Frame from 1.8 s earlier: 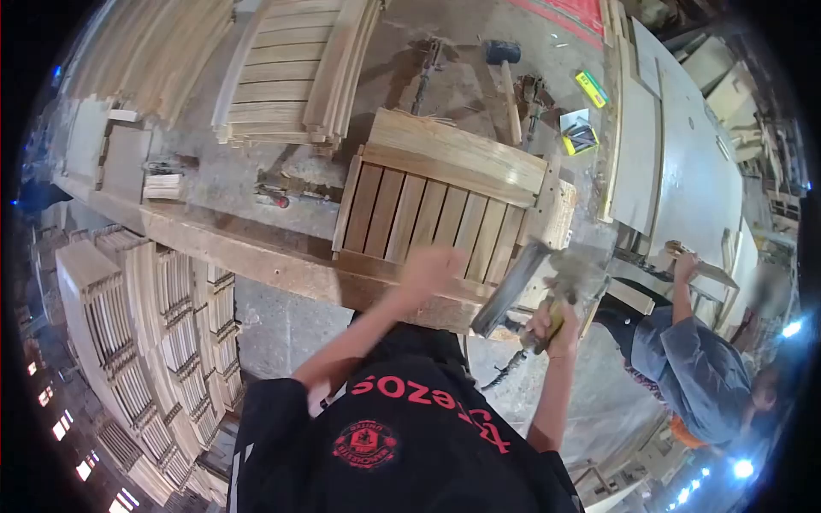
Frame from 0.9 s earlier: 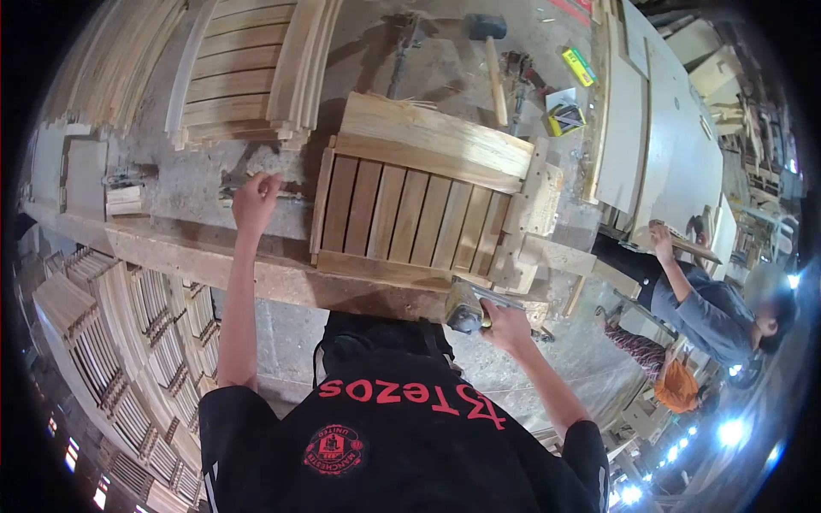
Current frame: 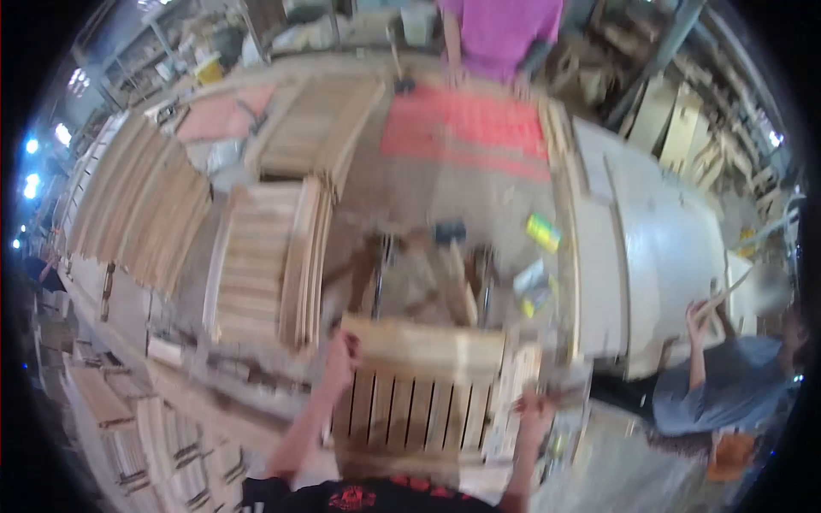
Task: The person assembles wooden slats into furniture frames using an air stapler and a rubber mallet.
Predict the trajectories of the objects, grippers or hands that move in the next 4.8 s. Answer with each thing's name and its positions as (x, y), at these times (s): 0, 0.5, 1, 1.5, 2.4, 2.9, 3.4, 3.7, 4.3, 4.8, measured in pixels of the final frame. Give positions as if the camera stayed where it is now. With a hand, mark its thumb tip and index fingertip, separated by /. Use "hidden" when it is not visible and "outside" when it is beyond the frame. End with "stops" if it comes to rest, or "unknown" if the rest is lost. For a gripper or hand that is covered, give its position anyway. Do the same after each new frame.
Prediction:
slatted wooden panel: (413, 413) (413, 413) (397, 409) (413, 414) (85, 326) hidden (70, 189) (82, 178) stops
slatted wooden panel: (260, 260) (260, 260) (260, 260) (260, 260) (260, 260) (260, 260) (260, 260) (260, 260) (252, 281) (278, 382)
left hand: (340, 322)/(354, 335) (345, 356)/(343, 350) (327, 412)/(317, 400) (354, 418)/(330, 406) (81, 376)/(79, 358) unknown
right hand: (526, 389)/(521, 392) (441, 342)/(456, 332) (449, 393)/(462, 383) (460, 456)/(476, 448) (339, 410)/(354, 403) (288, 382)/(299, 376) (309, 399)/(312, 401) (288, 388)/(297, 387) (258, 351)/(284, 343) (327, 477)/(326, 458)

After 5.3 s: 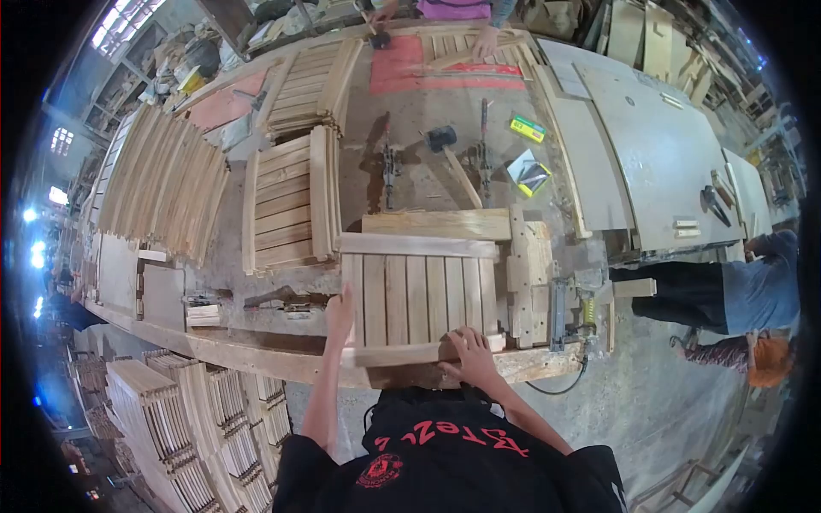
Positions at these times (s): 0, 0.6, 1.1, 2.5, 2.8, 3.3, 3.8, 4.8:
air stapler: (571, 312) (571, 312) (571, 312) (571, 312) (571, 312) (571, 312) (571, 312) (516, 268)
metal toggle clamp: (293, 307) (293, 307) (293, 307) (312, 284) hidden hidden hidden (313, 295)
left hand: (347, 288)/(347, 302) (355, 317)/(337, 312) (358, 312)/(347, 311) (328, 294)/(321, 301) (369, 125)/(368, 132) (386, 116)/(383, 130) (390, 164)/(389, 175) (313, 289)/(311, 299)
right hand: (444, 365)/(453, 334) (452, 347)/(460, 335) (449, 344)/(459, 334) (458, 328)/(466, 325) (491, 113)/(494, 115) (467, 123)/(476, 139) (480, 162)/(485, 167) (519, 264)/(520, 271)

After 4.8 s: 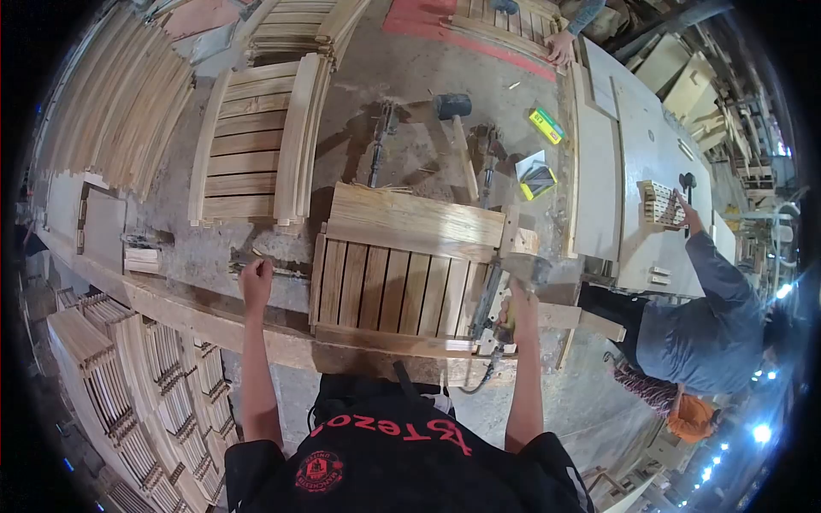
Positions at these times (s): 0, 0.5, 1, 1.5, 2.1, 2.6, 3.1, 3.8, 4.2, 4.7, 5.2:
air stapler: (507, 289) (497, 289) (444, 265) (372, 252) (354, 327) (346, 360) (378, 365) (467, 369) (479, 376) (439, 357) (348, 338)
metal toggle clamp: (267, 267) (266, 267) (260, 269) (246, 268) (241, 271) (242, 268) (257, 272) (270, 267) (270, 267) (267, 266) (247, 266)
right hand: (511, 286)/(509, 291) (494, 281)/(491, 288) (439, 272)/(442, 279) (368, 262)/(379, 267) (362, 348)/(367, 332) (358, 379)/(361, 349) (391, 384)/(396, 355) (475, 390)/(480, 364) (481, 397)/(486, 371) (454, 376)/(453, 345) (369, 359)/(360, 325)

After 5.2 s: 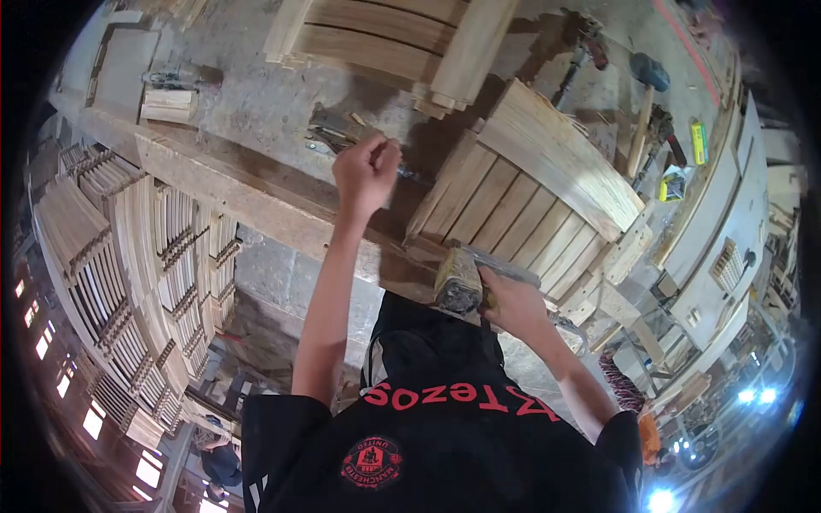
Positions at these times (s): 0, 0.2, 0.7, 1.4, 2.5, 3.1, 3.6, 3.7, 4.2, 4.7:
air stapler: (464, 278) (440, 273) (457, 252) (435, 293) (571, 330) (586, 263) (526, 188) (535, 194) (589, 326) (620, 323)
left hand: (394, 144)/(388, 154) (391, 142)/(386, 151) (385, 141)/(381, 155) (385, 142)/(382, 154) (384, 139)/(381, 142) (397, 145)/(390, 147) (391, 143)/(386, 146) (391, 142)/(387, 146) (388, 139)/(384, 143) (366, 214)/(332, 199)
right hand: (483, 312)/(486, 268) (469, 305)/(465, 263) (478, 283)/(472, 256) (461, 317)/(459, 277) (558, 333)/(561, 331) (585, 257)/(574, 262) (528, 189)/(522, 197) (535, 199)/(528, 207) (586, 328)/(577, 326) (634, 321)/(622, 323)

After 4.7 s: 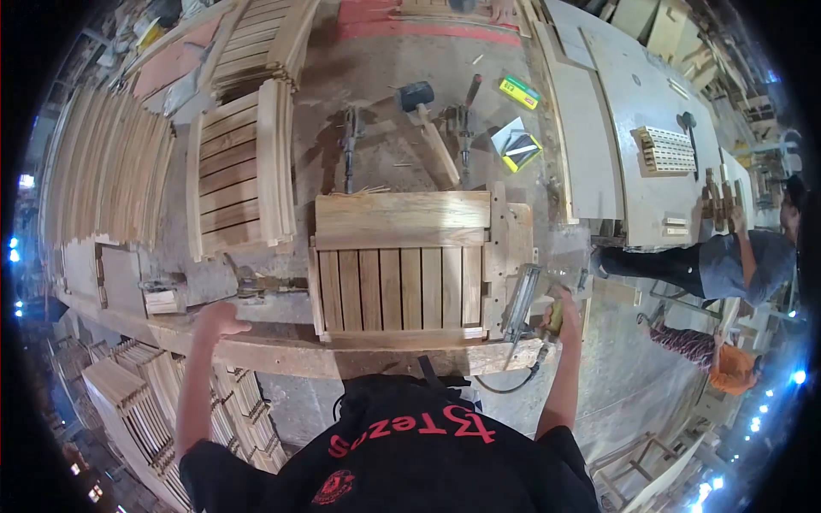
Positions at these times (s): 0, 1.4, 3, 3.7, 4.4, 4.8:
slatted wooden panel: (400, 290) (397, 286) hidden (48, 180) (52, 171) (51, 164)
left hand: (254, 323)/(238, 322) (324, 331)/(298, 317) unknown
right hand: (560, 288)/(553, 299) (474, 298)/(485, 291) (296, 289)/(304, 287) (272, 296)/(282, 292) (238, 291)/(245, 288) (259, 211)/(280, 203)

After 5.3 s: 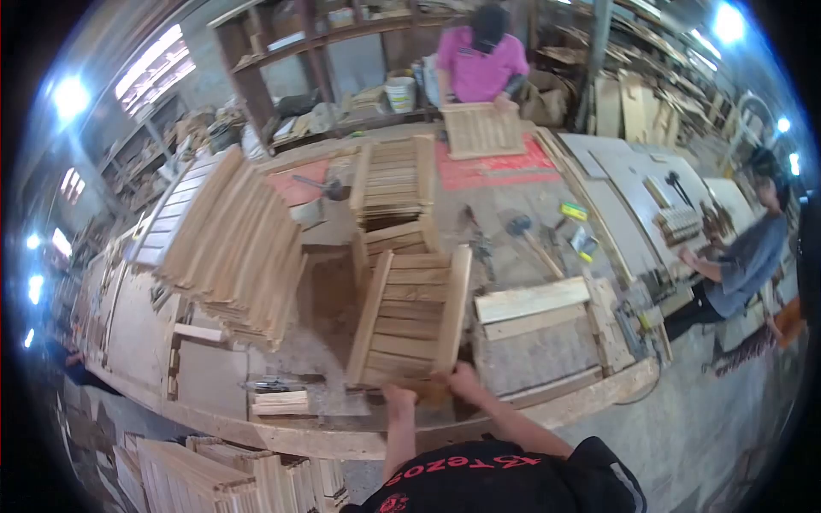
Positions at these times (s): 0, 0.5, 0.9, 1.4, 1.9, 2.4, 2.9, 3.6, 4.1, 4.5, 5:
slatted wooden panel: (410, 321) (456, 369) (533, 356) (541, 355) (532, 357) (532, 357) (532, 357) (539, 357) (539, 356) (541, 349) (549, 337)
metal toggle clamp: (411, 384) (411, 384) (411, 384) (411, 384) (411, 384) (411, 384) (411, 384) (426, 376) (455, 357) (455, 360) (469, 337)
left hand: (389, 370)/(404, 366) (403, 427)/(399, 425) (492, 350)/(483, 363) (483, 388)/(470, 387) (483, 387)/(476, 389) (485, 383)/(478, 386) (491, 377)/(484, 381) (363, 380)/(381, 381) (467, 376)/(461, 383) (465, 368)/(457, 376) (496, 335)/(493, 339)
right hand: (432, 376)/(437, 374) (544, 400)/(540, 390) (577, 376)/(579, 369) (577, 374)/(581, 370) (545, 268)/(551, 256) (533, 272)/(543, 255) (540, 282)/(548, 266) (562, 382)/(568, 375) (563, 379)/(569, 373) (566, 376)/(571, 372) (572, 339)/(573, 337)

